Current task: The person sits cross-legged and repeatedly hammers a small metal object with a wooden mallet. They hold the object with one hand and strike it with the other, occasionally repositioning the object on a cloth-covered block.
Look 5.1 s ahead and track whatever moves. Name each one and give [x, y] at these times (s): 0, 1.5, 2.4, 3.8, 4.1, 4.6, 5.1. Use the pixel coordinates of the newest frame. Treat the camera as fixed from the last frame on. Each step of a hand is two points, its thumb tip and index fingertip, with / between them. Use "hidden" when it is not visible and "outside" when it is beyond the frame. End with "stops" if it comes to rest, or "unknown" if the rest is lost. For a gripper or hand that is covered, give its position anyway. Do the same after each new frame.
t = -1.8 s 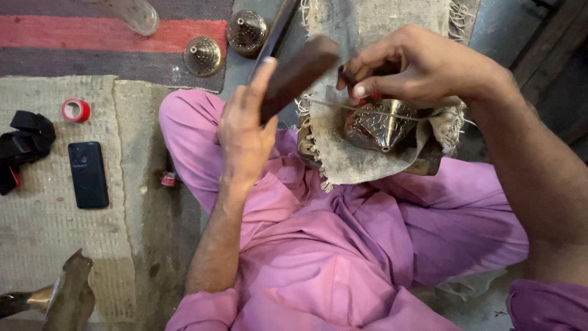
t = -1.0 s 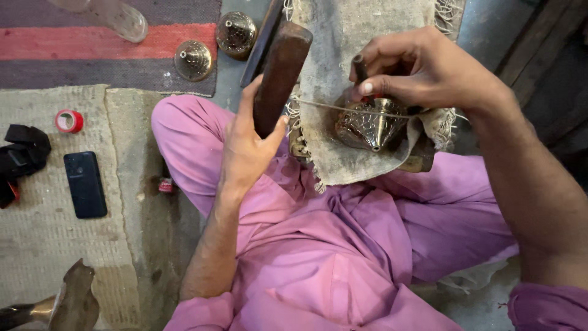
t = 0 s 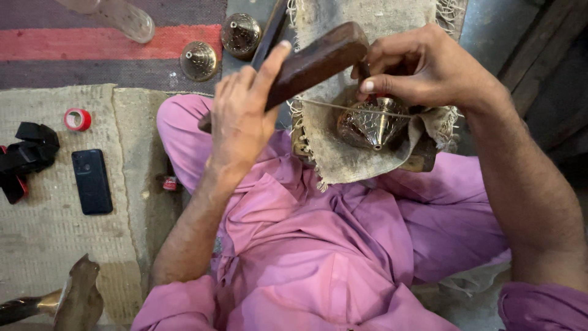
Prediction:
dark wooden mallet bar: [285, 81] [284, 68] [281, 78] [254, 109] [254, 109] [254, 109] [270, 99]
small metal chisel with red tape: [366, 77] [369, 76] [363, 80] [420, 143] [424, 147] [436, 119] [378, 94]
left hand: [283, 102]/[278, 45] [283, 85]/[278, 36] [273, 93]/[275, 42] [377, 138]/[384, 99] [389, 150]/[368, 103] [339, 107]/[342, 36] [283, 127]/[269, 97]
right hand: [368, 91]/[362, 78] [370, 90]/[360, 78] [363, 89]/[356, 81] [416, 146]/[421, 127] [423, 151]/[423, 129] [428, 117]/[447, 96] [374, 97]/[376, 81]

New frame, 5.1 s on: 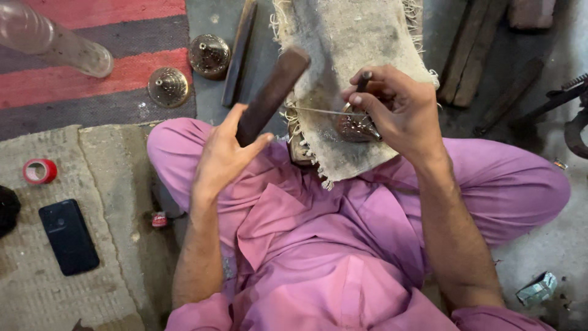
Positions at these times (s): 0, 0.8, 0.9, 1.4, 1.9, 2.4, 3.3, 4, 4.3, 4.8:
dark wooden mallet bar: [259, 112] [265, 86] [276, 77] [266, 67] [280, 75] [275, 75] [260, 74] [273, 73] [253, 74] [273, 69]
small metal chisel with red tape: [359, 90] [357, 90] [358, 88] [361, 87] [360, 86] [359, 87] [362, 84] [361, 84] [366, 77] [360, 82]
left hand: [271, 138]/[251, 111] [260, 97]/[273, 44] [254, 93]/[271, 41] [266, 98]/[268, 34] [267, 84]/[283, 38] [265, 74]/[286, 26] [248, 76]/[275, 35] [258, 83]/[278, 32] [246, 77]/[272, 32] [260, 81]/[275, 27]

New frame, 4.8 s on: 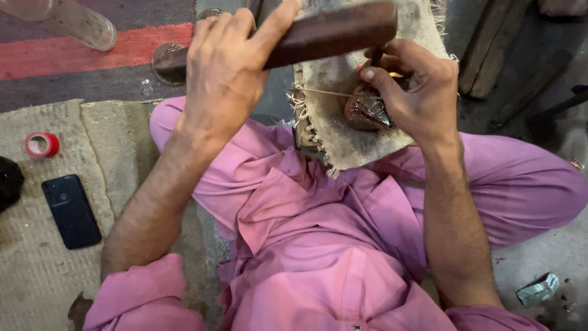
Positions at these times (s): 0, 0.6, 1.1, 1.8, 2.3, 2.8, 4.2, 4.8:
dark wooden mallet bar: [280, 45] [279, 39] [287, 35] [267, 36] [280, 34] [261, 37] [289, 27] [256, 30]
left hand: [267, 61]/[285, 0] [270, 50]/outside [266, 57]/[289, 1] [252, 54]/[269, 3] [277, 65]/outside [252, 49]/outside [275, 48]/outside [260, 34]/outside

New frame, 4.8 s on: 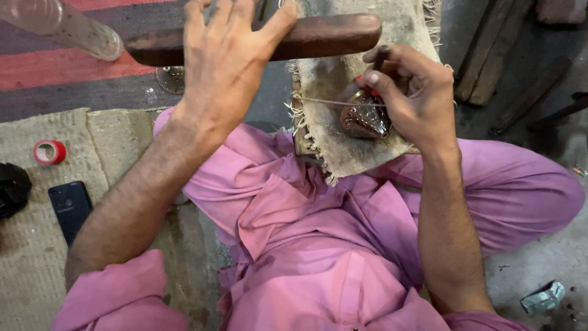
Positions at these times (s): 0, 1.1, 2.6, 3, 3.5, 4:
dark wooden mallet bar: [257, 41] hidden [298, 20] [275, 23] [182, 136] [180, 119]
small metal chisel with red tape: [377, 70] [380, 71] [383, 69] [389, 73] hidden hidden
right hand: [371, 74]/[370, 56] [375, 74]/[379, 60] [376, 70]/[381, 61] [389, 69]/[391, 65] outside/[479, 326] unknown

